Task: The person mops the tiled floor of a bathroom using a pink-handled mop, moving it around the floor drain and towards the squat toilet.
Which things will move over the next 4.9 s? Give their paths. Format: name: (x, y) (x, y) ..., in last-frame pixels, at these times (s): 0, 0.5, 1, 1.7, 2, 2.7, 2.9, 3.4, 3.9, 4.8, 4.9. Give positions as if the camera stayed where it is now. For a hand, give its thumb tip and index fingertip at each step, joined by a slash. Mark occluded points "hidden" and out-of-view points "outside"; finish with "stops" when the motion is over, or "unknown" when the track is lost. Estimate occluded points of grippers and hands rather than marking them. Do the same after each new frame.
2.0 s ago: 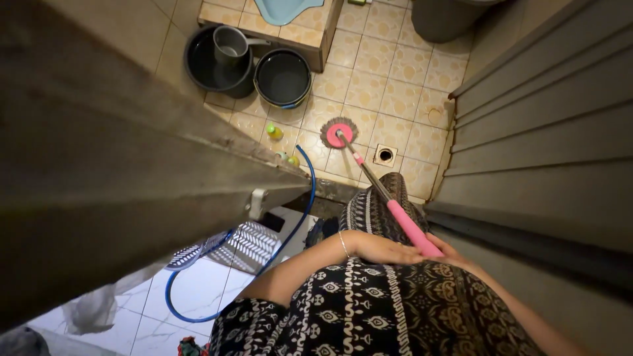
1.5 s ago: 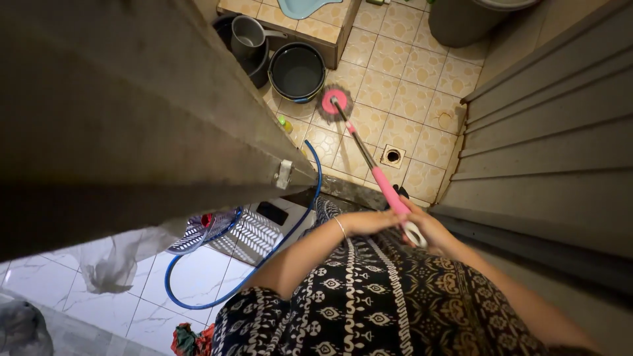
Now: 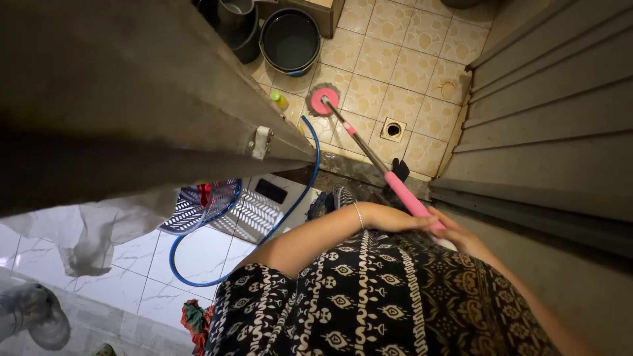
pink-handled spin mop: (352, 132) (389, 118) outside (426, 86) (434, 96) outside (467, 4) (479, 121) (506, 58) (506, 116) (498, 142)
left hand: (432, 221)/(434, 238) (454, 217)/(452, 230) (431, 72)/(430, 84) (450, 185)/(452, 191) (456, 198)/(454, 198) (467, 62)/(461, 60) (467, 102)/(460, 100) (492, 229)/(481, 224) (500, 157)/(490, 150) (511, 229)/(497, 226) (510, 249)/(495, 252)
right hand: (434, 230)/(427, 209) (449, 222)/(443, 206) (425, 73)/(423, 65) (447, 186)/(444, 174) (452, 195)/(449, 184) (458, 59)/(458, 53) (463, 94)/(466, 85) (470, 218)/(474, 206) (485, 146)/(488, 138) (497, 222)/(497, 211) (491, 244)/(487, 231)

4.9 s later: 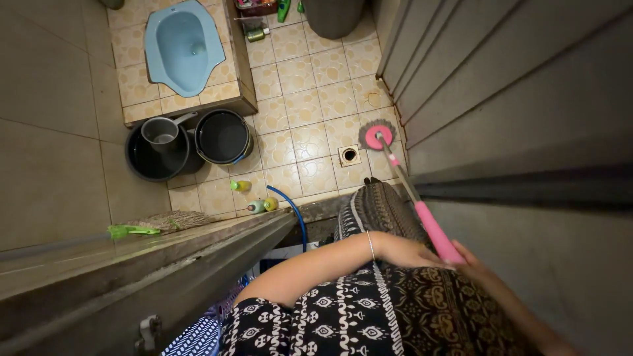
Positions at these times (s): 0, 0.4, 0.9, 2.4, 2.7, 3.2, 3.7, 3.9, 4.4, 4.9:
pink-handled spin mop: (395, 162) (391, 146) (368, 55) (307, 80) (304, 78) (316, 185) (283, 133) (269, 88) (259, 79) (274, 185)
left hand: (441, 269)/(442, 268) (441, 255)/(442, 252) (394, 133)/(397, 136) (344, 144)/(356, 150) (339, 143)/(351, 151) (364, 279)/(383, 270) (340, 206)/(346, 183) (322, 149)/(324, 141) (317, 144)/(315, 136) (333, 277)/(344, 251)
right hand: (446, 251)/(442, 235) (442, 244)/(442, 225) (391, 126)/(396, 114) (343, 137)/(342, 127) (341, 138)/(339, 124) (388, 250)/(387, 226) (346, 186)/(348, 172) (316, 135)/(314, 125) (313, 132)/(311, 122) (354, 246)/(354, 227)

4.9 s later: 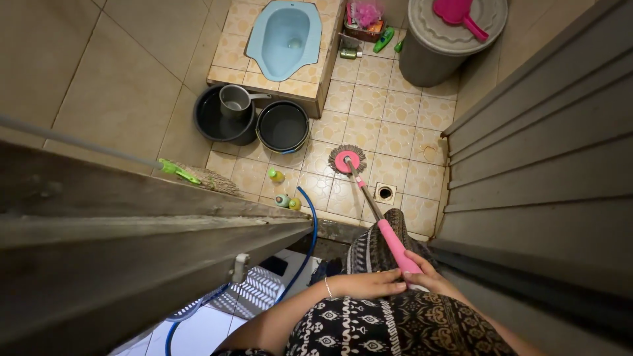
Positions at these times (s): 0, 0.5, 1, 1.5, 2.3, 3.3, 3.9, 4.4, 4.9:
pink-handled spin mop: (361, 184) (353, 118) (358, 80) (361, 172) (362, 142) (385, 165) (384, 152) (385, 72) (401, 153)
left hand: (402, 285)/(403, 270) (398, 193)/(392, 181) (387, 138)/(385, 137) (409, 270)/(412, 261) (399, 224)/(407, 232) (416, 257)/(416, 264) (420, 239)/(422, 251) (413, 142)/(400, 134) (429, 252)/(429, 250)
right hand: (408, 270)/(407, 255) (386, 182)/(385, 170) (375, 133)/(376, 124) (415, 257)/(410, 239) (397, 218)/(395, 203) (424, 258)/(424, 241) (419, 231)/(416, 217) (403, 129)/(406, 123) (430, 240)/(429, 228)

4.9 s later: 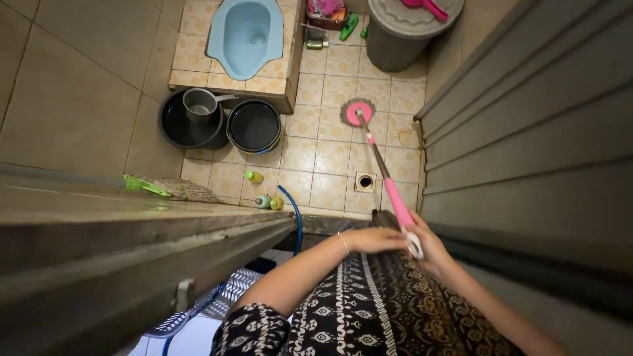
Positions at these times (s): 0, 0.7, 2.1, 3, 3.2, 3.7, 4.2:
pink-handled spin mop: (372, 141) (394, 148) (436, 176) (437, 103) (419, 136) (378, 176) (367, 87)
left hand: (406, 241)/(409, 237) (420, 247)/(419, 252) (461, 274)/(461, 272) (443, 184)/(437, 186) (440, 225)/(436, 224) (420, 275)/(425, 277) (393, 163)/(394, 164)
right hand: (409, 226)/(409, 214) (416, 232)/(418, 219) (460, 263)/(455, 246) (435, 177)/(437, 165) (439, 219)/(438, 204) (425, 265)/(423, 248) (386, 154)/(387, 142)

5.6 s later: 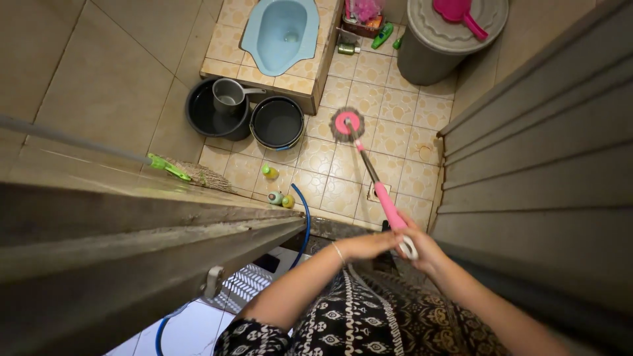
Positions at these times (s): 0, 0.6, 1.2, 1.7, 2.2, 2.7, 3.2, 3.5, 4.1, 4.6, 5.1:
pink-handled spin mop: (360, 147) (352, 87) (346, 213) (324, 180) (339, 198) (352, 199) (354, 94) (353, 68) (377, 167) (389, 176) (399, 79)
left hand: (398, 239)/(406, 239) (377, 151)/(380, 158) (401, 308)/(409, 315) (376, 276)/(386, 280) (393, 290)/(397, 311) (405, 299)/(406, 308) (384, 159)/(390, 166) (379, 131)/(375, 130) (407, 269)/(409, 278) (419, 276)/(419, 286) (423, 151)/(409, 143)
right hand: (398, 231)/(397, 211) (372, 148)/(374, 135) (417, 308)/(411, 279) (375, 273)/(374, 252) (402, 296)/(400, 273) (412, 295)/(409, 274) (381, 157)/(381, 146) (373, 127)/(376, 117) (414, 266)/(411, 247) (422, 273)/(418, 253) (411, 140)/(410, 130)

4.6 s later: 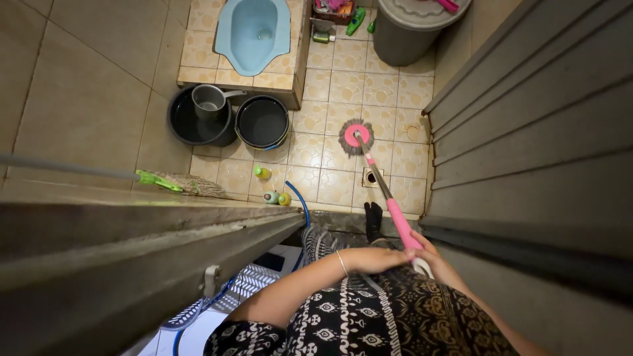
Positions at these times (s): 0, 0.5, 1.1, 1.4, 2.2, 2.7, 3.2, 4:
pink-handled spin mop: (371, 162) (368, 65) (386, 111) (396, 181) (410, 103) (421, 129) (438, 205) (437, 82)
left hand: (409, 254)/(413, 263) (400, 133)/(388, 127) (414, 195)/(414, 193) (430, 282)/(431, 279) (414, 170)/(418, 180) (433, 210)/(434, 220) (490, 315)/(486, 326) (446, 162)/(451, 175)
right hand: (415, 251)/(410, 232) (389, 124)/(388, 114) (411, 187)/(409, 174) (433, 269)/(430, 253) (417, 170)/(419, 159) (436, 215)/(436, 201) (466, 307)/(463, 290) (445, 159)/(444, 149)

